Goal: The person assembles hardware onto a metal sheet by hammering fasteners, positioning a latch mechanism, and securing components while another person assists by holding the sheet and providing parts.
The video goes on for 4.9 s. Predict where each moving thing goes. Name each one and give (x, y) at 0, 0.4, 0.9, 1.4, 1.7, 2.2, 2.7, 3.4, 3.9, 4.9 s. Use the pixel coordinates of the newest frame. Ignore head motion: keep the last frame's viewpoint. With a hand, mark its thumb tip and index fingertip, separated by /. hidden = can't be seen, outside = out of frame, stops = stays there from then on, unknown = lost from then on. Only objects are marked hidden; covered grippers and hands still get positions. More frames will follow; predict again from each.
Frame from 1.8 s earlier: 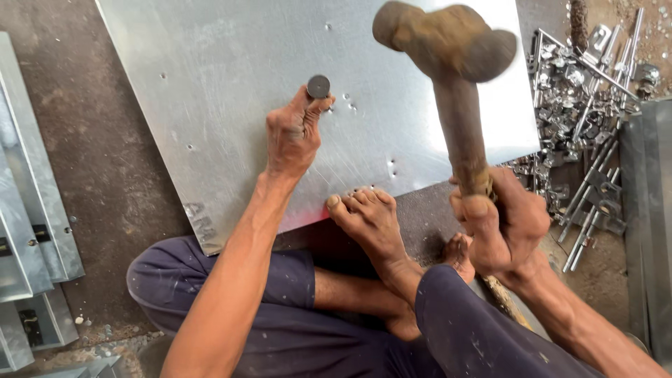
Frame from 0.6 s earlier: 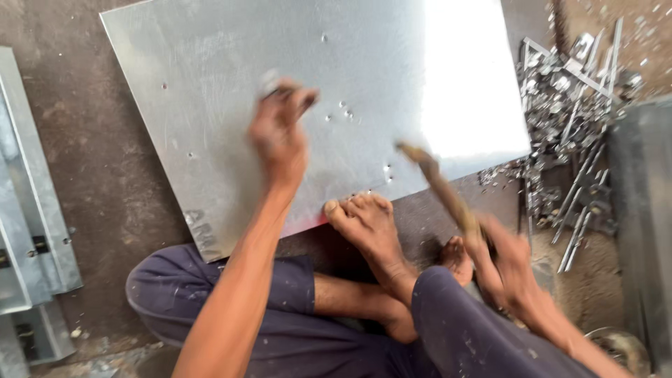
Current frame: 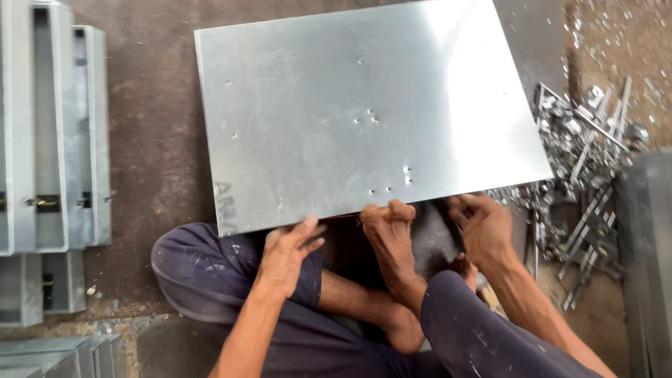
galvanized sheet metal tray panel: (362, 110) (358, 86) stops
wooden-handled ball-peen hammer: (470, 211) (469, 225) stops
small chrome latch catch: hidden (304, 198) (310, 224) (294, 226) (283, 228) (261, 231) (396, 195) (394, 206) (395, 219) (401, 207)
left hand: (316, 221)/(315, 215) (319, 222)/(303, 182) (300, 241)/(304, 221) (282, 230)/(289, 206) (306, 229)/(311, 208) (261, 243)/(255, 228) (394, 211)/(396, 196) (389, 223)/(387, 207) (388, 231)/(391, 219) (396, 225)/(396, 207)
right hand: (471, 200)/(468, 192) (506, 192)/(505, 180) (497, 170)/(500, 161) (508, 170)/(514, 164) (494, 157)/(496, 157) (502, 160)/(505, 159) (411, 215)/(412, 205) (408, 209)/(406, 199) (398, 212)/(401, 199) (407, 226)/(408, 215)

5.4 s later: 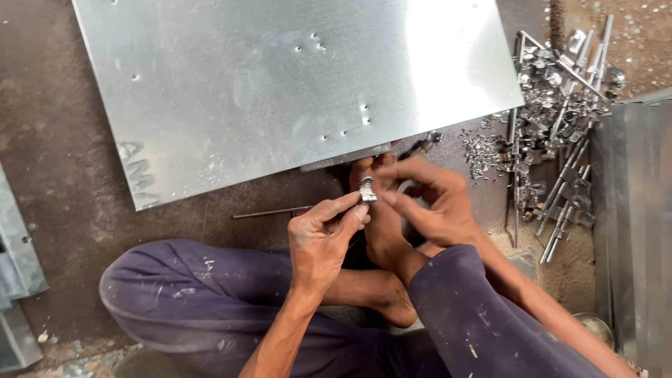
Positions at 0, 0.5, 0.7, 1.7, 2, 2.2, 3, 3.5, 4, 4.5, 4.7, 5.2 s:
galvanized sheet metal tray panel: (296, 53) (296, 53) (296, 53) (251, 16) (252, 27) (248, 28) outside (206, 55) (216, 51) (223, 60) (214, 58) (220, 57)
wooden-handled ball-peen hammer: (438, 204) (438, 204) (438, 204) (438, 204) (438, 204) (438, 204) (438, 204) (432, 192) (429, 186) (432, 186) (373, 178) (385, 165)
small chrome latch catch: (368, 190) (333, 134) (327, 128) hidden hidden hidden hidden hidden hidden hidden hidden hidden
flat steel anvil block: (344, 158) (344, 158) (344, 158) (344, 158) (336, 140) (330, 130) (310, 90) hidden hidden hidden hidden hidden
left hand: (364, 211)/(362, 193) (325, 128)/(322, 125) (316, 126)/(308, 125) (281, 122)/(291, 103) (276, 136)/(283, 134) (300, 125)/(303, 122) (255, 57)/(261, 62) (314, 163)/(308, 168) (307, 160)/(282, 134) (304, 162)/(285, 139) (305, 160)/(285, 141) (304, 162)/(275, 140)
right hand: (378, 196)/(378, 175) (346, 126)/(346, 118) (347, 128)/(341, 116) (373, 65)/(380, 80) (340, 101)/(344, 122) (348, 109)/(333, 115) (280, 112)/(319, 78) (395, 108)/(393, 114) (434, 182)/(442, 170) (450, 229)/(452, 226) (409, 215)/(409, 210) (401, 195)/(408, 205)

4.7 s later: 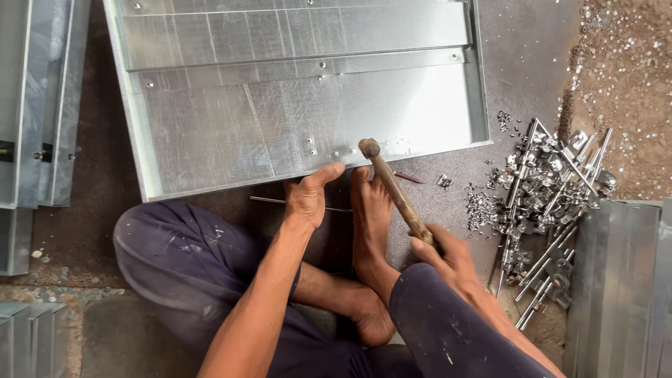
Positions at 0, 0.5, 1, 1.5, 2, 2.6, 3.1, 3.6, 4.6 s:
galvanized sheet metal tray panel: (299, 68) (304, 70) (307, 74) (329, 60) (336, 64) (348, 59) (353, 60) (354, 69) (361, 63)
wooden-handled ball-peen hammer: (399, 197) (410, 187) (416, 177) (454, 91) (478, 79) (420, 164) (599, 287) (486, 251) (512, 239)
left hand: (341, 171)/(328, 151) (339, 173)/(320, 148) (337, 171)/(318, 144) (328, 169)/(318, 160) (368, 157)/(361, 158) (355, 161)/(339, 144) (354, 164)/(333, 141) (381, 173)/(381, 186) (422, 217)/(419, 199)
right hand: (419, 243)/(418, 241) (416, 223)/(419, 236) (430, 221)/(430, 234) (433, 171)/(444, 174) (427, 147)/(445, 146) (429, 217)/(432, 235) (433, 232)/(428, 230) (480, 288)/(492, 296) (512, 153)/(513, 151)

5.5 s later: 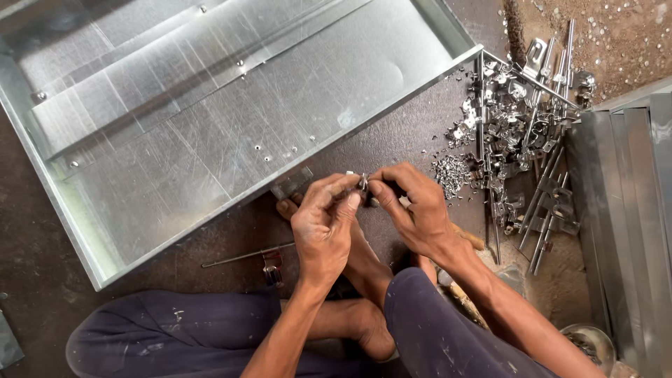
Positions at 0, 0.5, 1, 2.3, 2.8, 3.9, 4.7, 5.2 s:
galvanized sheet metal tray panel: (220, 89) (220, 89) (220, 89) outside (220, 80) (238, 50) (229, 83) (247, 87)
wooden-handled ball-peen hammer: (452, 228) hidden hidden hidden hidden hidden hidden (395, 200)
small chrome latch bracket: (362, 183) (354, 201) (347, 221) outside hidden hidden hidden hidden
left hand: (358, 198)/(355, 179) (353, 210)/(333, 185) (329, 228)/(324, 200) outside (237, 177)/(232, 142) (235, 162)/(239, 162) (271, 201)/(267, 180) (273, 205)/(264, 188)
right hand: (373, 187)/(374, 177) (377, 198)/(370, 187) (357, 221)/(348, 211) outside (308, 112)/(298, 136) (296, 138)/(300, 145) (353, 154)/(366, 150) (418, 225)/(426, 206)

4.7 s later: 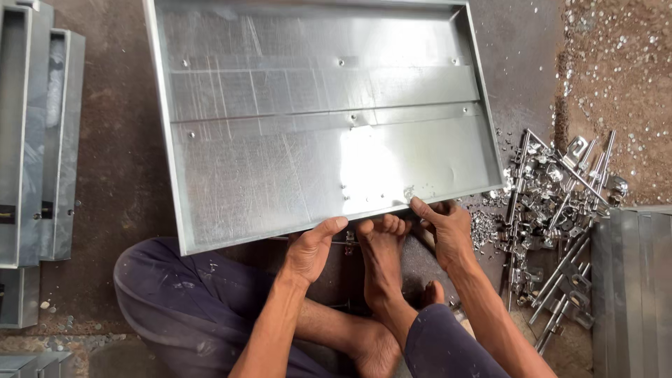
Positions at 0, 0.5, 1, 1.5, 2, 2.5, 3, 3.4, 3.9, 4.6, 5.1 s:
galvanized sheet metal tray panel: (328, 116) (343, 122) (343, 119) (342, 117) (341, 116) (342, 103) (359, 110) (373, 67) (353, 105) (349, 92) (348, 96)
wooden-handled ball-peen hammer: hidden (437, 257) (393, 226) (382, 211) (404, 227) (448, 235) (464, 267) (456, 251) (449, 251) (442, 251) (396, 213)
flat steel anvil block: hidden hidden hidden hidden hidden hidden hidden (338, 188) (313, 205) stops
left hand: (341, 223)/(339, 204) (337, 227)/(332, 210) (339, 226)/(331, 206) (334, 227)/(326, 209) (331, 225)/(324, 208) (332, 224)/(327, 211) (321, 186)/(335, 183) (325, 130)/(323, 132) (303, 226)/(309, 223) (239, 166)/(212, 179) (239, 161)/(213, 162)
right hand: (415, 203)/(424, 203) (454, 287)/(466, 270) (420, 275)/(417, 261) (412, 254)/(415, 263) (421, 266)/(427, 270) (458, 280)/(460, 283) (409, 234)/(415, 212) (328, 201)/(329, 178) (385, 200)/(377, 187) (458, 284)/(470, 275) (416, 255)/(413, 260)

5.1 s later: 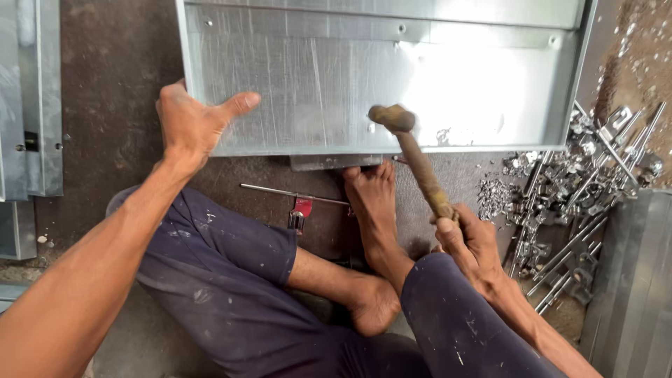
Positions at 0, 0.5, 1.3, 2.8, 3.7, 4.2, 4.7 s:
galvanized sheet metal tray panel: (383, 31) (388, 24) (387, 22) outside outside (414, 41) (410, 63)
wooden-handled ball-peen hammer: (422, 173) (414, 160) (476, 196) hidden hidden hidden hidden
small chrome latch catch: hidden hidden hidden outside outside outside (313, 7)
small chrome latch bracket: hidden hidden hidden outside outside (327, 39) (319, 50)
latch rod with red hasp: (300, 200) (300, 200) (300, 200) (300, 200) (253, 183) (219, 86) (296, 142)
left hand: (254, 100)/(225, 98) (260, 101)/(221, 106) (258, 102)/(221, 109) (195, 48)/(220, 75) (297, 185)/(300, 182) (221, 117)/(219, 106) (281, 125)/(285, 113)
right hand: (441, 220)/(434, 224) (441, 208)/(444, 227) (442, 217)/(448, 216) (460, 205)/(436, 137) (468, 128)/(456, 134) (466, 222)/(461, 225) (500, 187)/(499, 190)

